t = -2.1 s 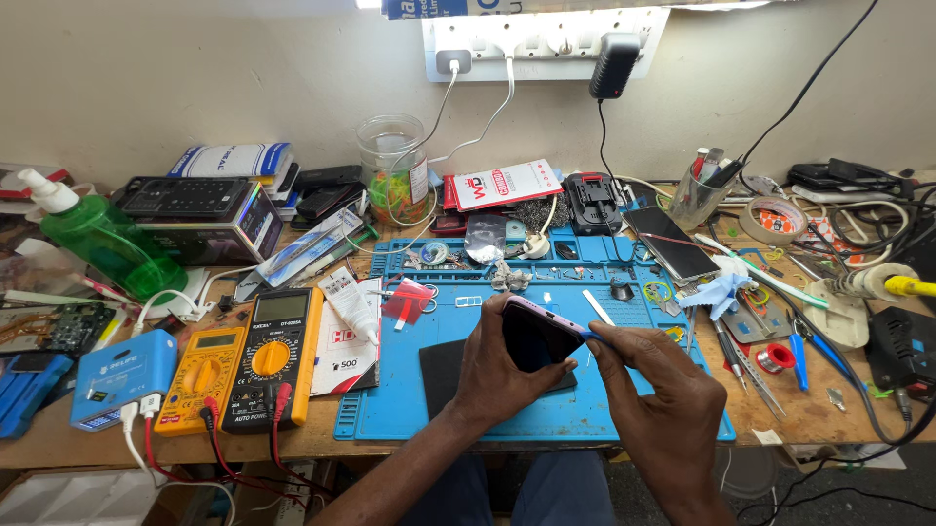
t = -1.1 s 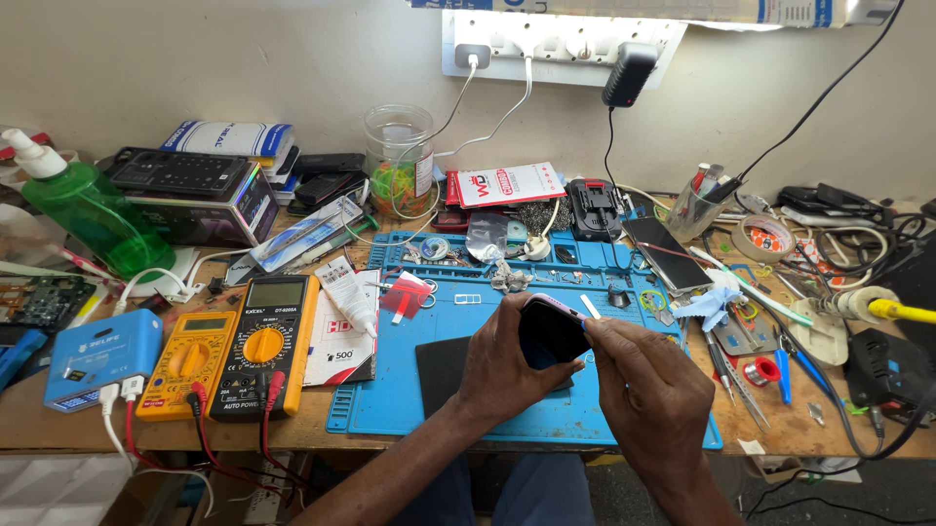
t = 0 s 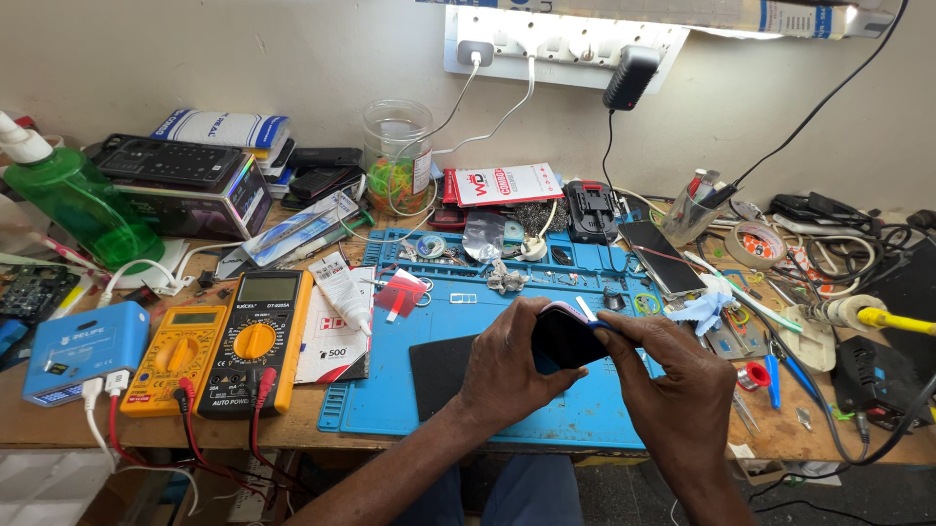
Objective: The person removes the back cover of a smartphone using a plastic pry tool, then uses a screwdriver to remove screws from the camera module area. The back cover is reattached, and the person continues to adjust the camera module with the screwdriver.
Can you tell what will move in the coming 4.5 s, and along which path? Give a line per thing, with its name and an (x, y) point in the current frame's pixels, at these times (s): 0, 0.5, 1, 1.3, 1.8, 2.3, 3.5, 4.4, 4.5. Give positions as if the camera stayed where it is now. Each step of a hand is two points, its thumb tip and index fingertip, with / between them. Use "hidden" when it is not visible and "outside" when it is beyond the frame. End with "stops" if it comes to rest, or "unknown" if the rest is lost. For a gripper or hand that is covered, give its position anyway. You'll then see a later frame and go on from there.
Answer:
smartphone body: (566, 336) (568, 335) (572, 334) (583, 336) (548, 349) (528, 357) (500, 352) (467, 349) (459, 350)
blue-pink phone back cover: (569, 313) (571, 309) (575, 306) (589, 310) (549, 329) (528, 338) (498, 335) (456, 336) (447, 337)
blue plastic pry pick: (600, 324) (599, 319) (599, 315) (620, 325) (611, 336) (596, 345) hidden hidden hidden
left hand: (591, 375)/(551, 309) (592, 374)/(555, 308) (594, 371)/(559, 306) (576, 371)/(569, 310) (545, 371)/(569, 324) (530, 371)/(553, 334) (482, 362)/(487, 347) (474, 366)/(479, 348) (471, 366)/(477, 344)
right hand: (602, 335)/(607, 307) (603, 331)/(606, 306) (601, 326)/(605, 304) (619, 334)/(630, 319) (612, 344)/(623, 335) (592, 350)/(603, 341) (563, 347)/(548, 333) (476, 354)/(457, 336) (461, 354)/(443, 336)

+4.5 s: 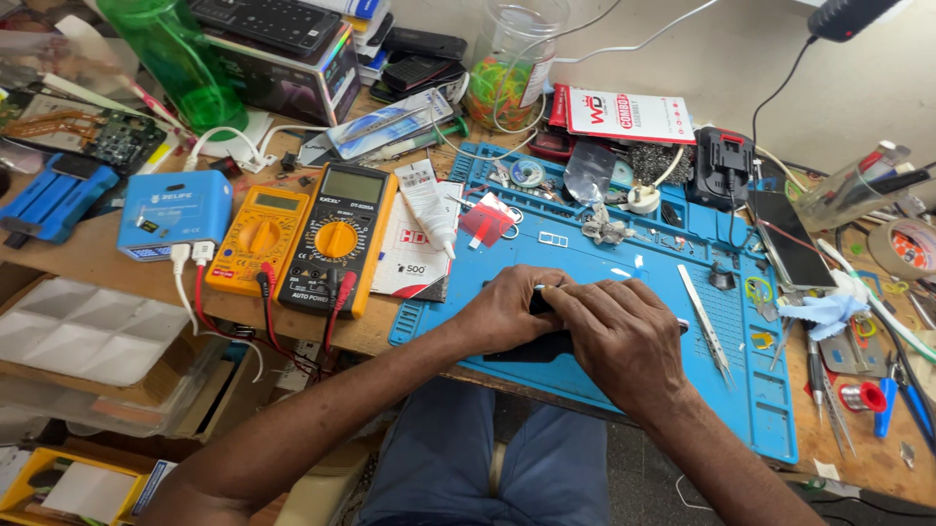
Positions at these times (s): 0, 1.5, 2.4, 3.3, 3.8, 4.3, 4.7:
smartphone body: (563, 307) (591, 290) (572, 290) stops
blue-pink phone back cover: (553, 289) (593, 287) (574, 287) (605, 271) (598, 271) (607, 271) (606, 273)
left hand: (569, 325)/(580, 303) (535, 259)/(593, 238) (508, 258)/(573, 239) (507, 257)/(567, 253) (509, 258)/(566, 250) (525, 258)/(574, 245) (518, 255)/(575, 251)
right hand: (569, 314)/(555, 290) (596, 370)/(621, 313) (580, 365)/(601, 311) (637, 340)/(624, 304) (632, 338)/(619, 305) (659, 322)/(624, 296) (643, 335)/(624, 299)

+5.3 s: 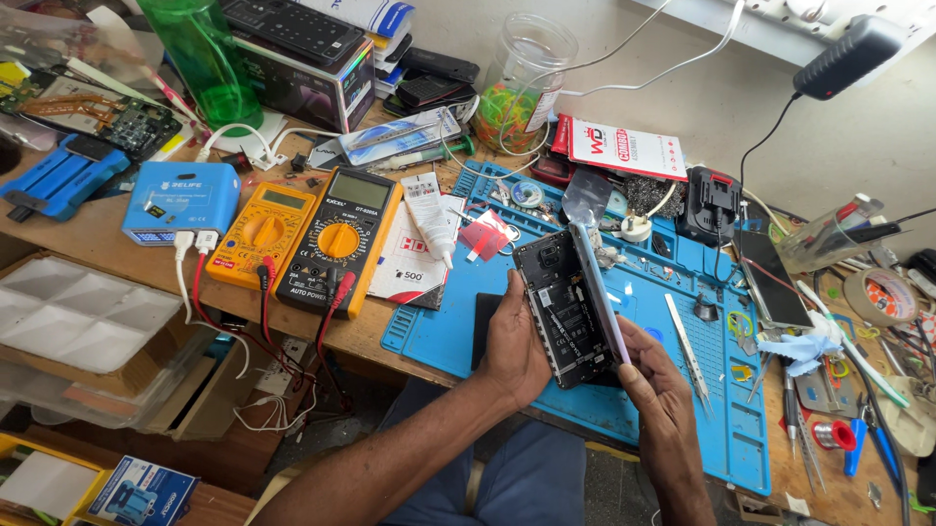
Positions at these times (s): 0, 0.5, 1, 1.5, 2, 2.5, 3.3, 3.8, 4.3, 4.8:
smartphone body: (566, 308) (555, 306) (556, 306) (564, 313) (568, 314) (561, 302) (568, 327) stops
blue-pink phone back cover: (601, 297) (586, 291) (562, 303) (570, 310) (573, 311) (567, 298) (595, 303) (595, 288) (607, 300) (610, 306)
left hand: (511, 272)/(571, 274) (509, 269)/(560, 267) (506, 263)/(572, 255) (520, 275)/(584, 260) (523, 277)/(595, 270) (505, 277)/(560, 273) (526, 277)/(579, 274) (526, 278)/(576, 279) (525, 279)/(565, 278) (527, 280)/(560, 275)
right hand: (621, 367)/(617, 323) (618, 356)/(606, 318) (547, 370)/(597, 301) (541, 357)/(577, 285) (552, 357)/(583, 283) (544, 352)/(599, 266) (620, 306)/(607, 280) (593, 335)/(604, 280) (621, 340)/(607, 296) (634, 339)/(606, 304)

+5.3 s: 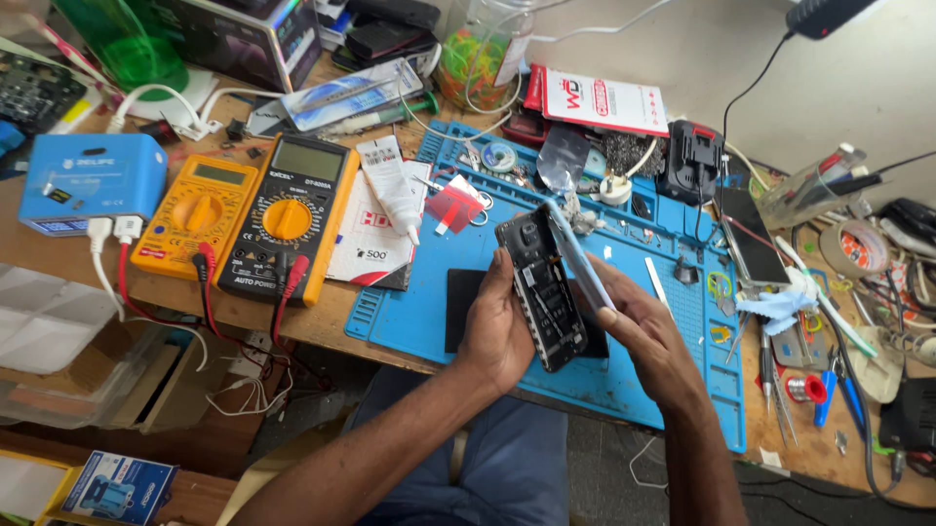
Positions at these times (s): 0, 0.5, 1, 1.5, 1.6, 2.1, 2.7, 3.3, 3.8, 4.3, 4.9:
smartphone body: (543, 288) (533, 289) (533, 287) (589, 279) (589, 283) (584, 305) (564, 291) (543, 289) (547, 289) (539, 285) (539, 280)
blue-pink phone back cover: (581, 264) (556, 263) (549, 289) (565, 312) (568, 320) (563, 335) (573, 299) (580, 285) (578, 268) (571, 265) (584, 265)
left hand: (498, 250)/(537, 244) (484, 237)/(518, 226) (465, 238)/(525, 224) (492, 235)/(580, 222) (496, 238)/(583, 227) (497, 242)/(580, 229) (499, 240)/(549, 202) (490, 241)/(527, 205) (488, 240)/(521, 208) (480, 238)/(515, 207) (502, 242)/(499, 196)
right hand: (603, 313)/(587, 264) (557, 323)/(573, 244) (563, 317)/(585, 253) (582, 364)/(608, 311) (581, 371)/(606, 322) (566, 380)/(585, 335) (587, 338)/(607, 292) (574, 350)/(600, 276) (602, 333)/(587, 273) (595, 328)/(585, 268) (631, 303)/(591, 272)

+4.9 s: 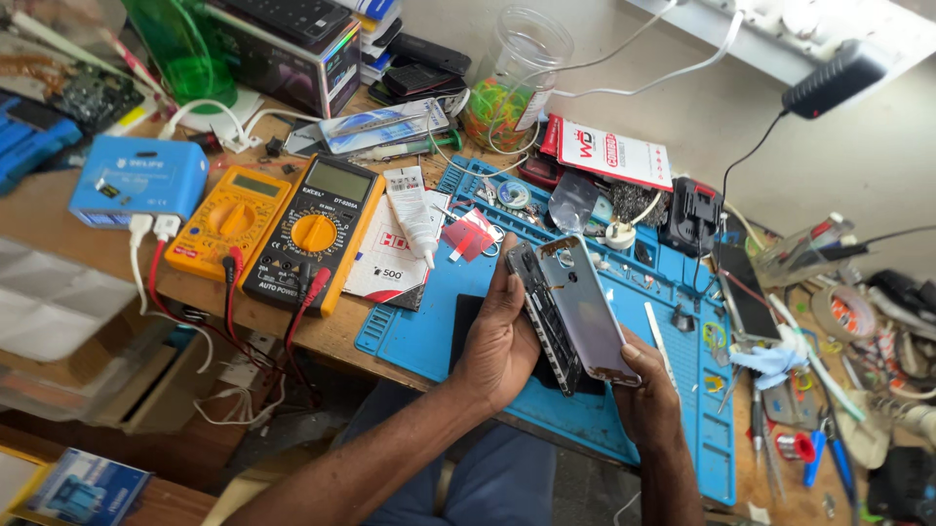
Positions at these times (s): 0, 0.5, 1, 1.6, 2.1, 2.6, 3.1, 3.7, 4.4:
smartphone body: (546, 319) (563, 317) (561, 319) (538, 320) (549, 325) (552, 333) (545, 332) (534, 324) (587, 309)
blue-pink phone back cover: (588, 308) (590, 303) (587, 305) (544, 321) (555, 327) (556, 335) (549, 334) (539, 322) (592, 301)
left hand: (514, 279)/(513, 236) (550, 277)/(518, 232) (548, 275)/(520, 231) (486, 265)/(533, 238) (500, 269)/(546, 240) (502, 279)/(556, 246) (487, 271)/(538, 248) (490, 267)/(524, 252) (515, 321)/(526, 233)
right hand: (631, 349)/(594, 317) (642, 337)/(606, 320) (632, 343)/(597, 318) (526, 366)/(559, 302) (530, 377)/(561, 305) (530, 386)/(556, 313) (535, 383)/(580, 308) (533, 377)/(559, 294) (608, 364)/(597, 265)

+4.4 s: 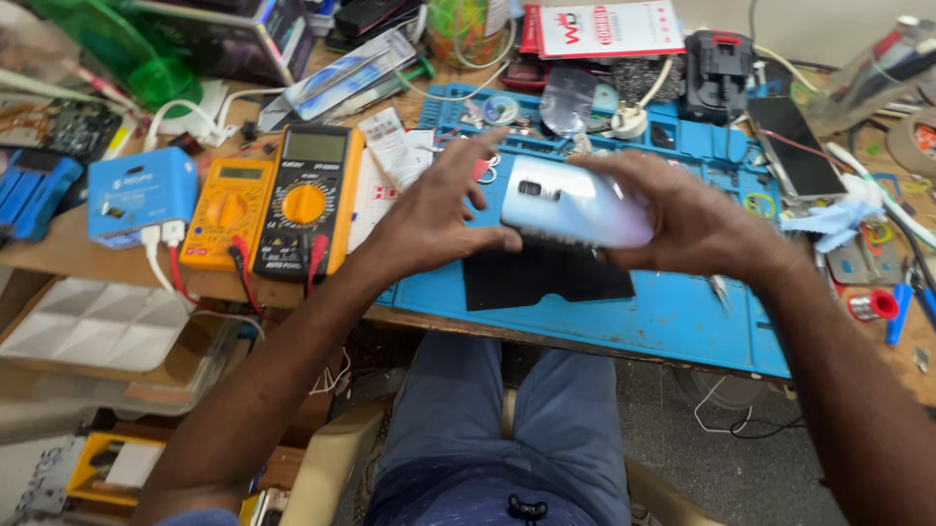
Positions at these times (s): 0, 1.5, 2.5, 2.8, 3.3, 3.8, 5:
smartphone body: (575, 213) (632, 263) (603, 278) stops
blue-pink phone back cover: (578, 203) (636, 256) (602, 285) (609, 284) (610, 264) (631, 246) (632, 245)
left hand: (504, 245)/(494, 148) (551, 303)/(552, 177) (538, 320)/(564, 221) (538, 318)/(566, 224) (548, 289)/(560, 213) (563, 232)/(558, 222) (568, 240)/(568, 226)
right hand: (610, 266)/(573, 161) (659, 313)/(647, 210) (614, 344)/(606, 254) (679, 247)/(688, 212) (650, 325)/(645, 239) (669, 265)/(659, 237) (675, 265)/(686, 222)

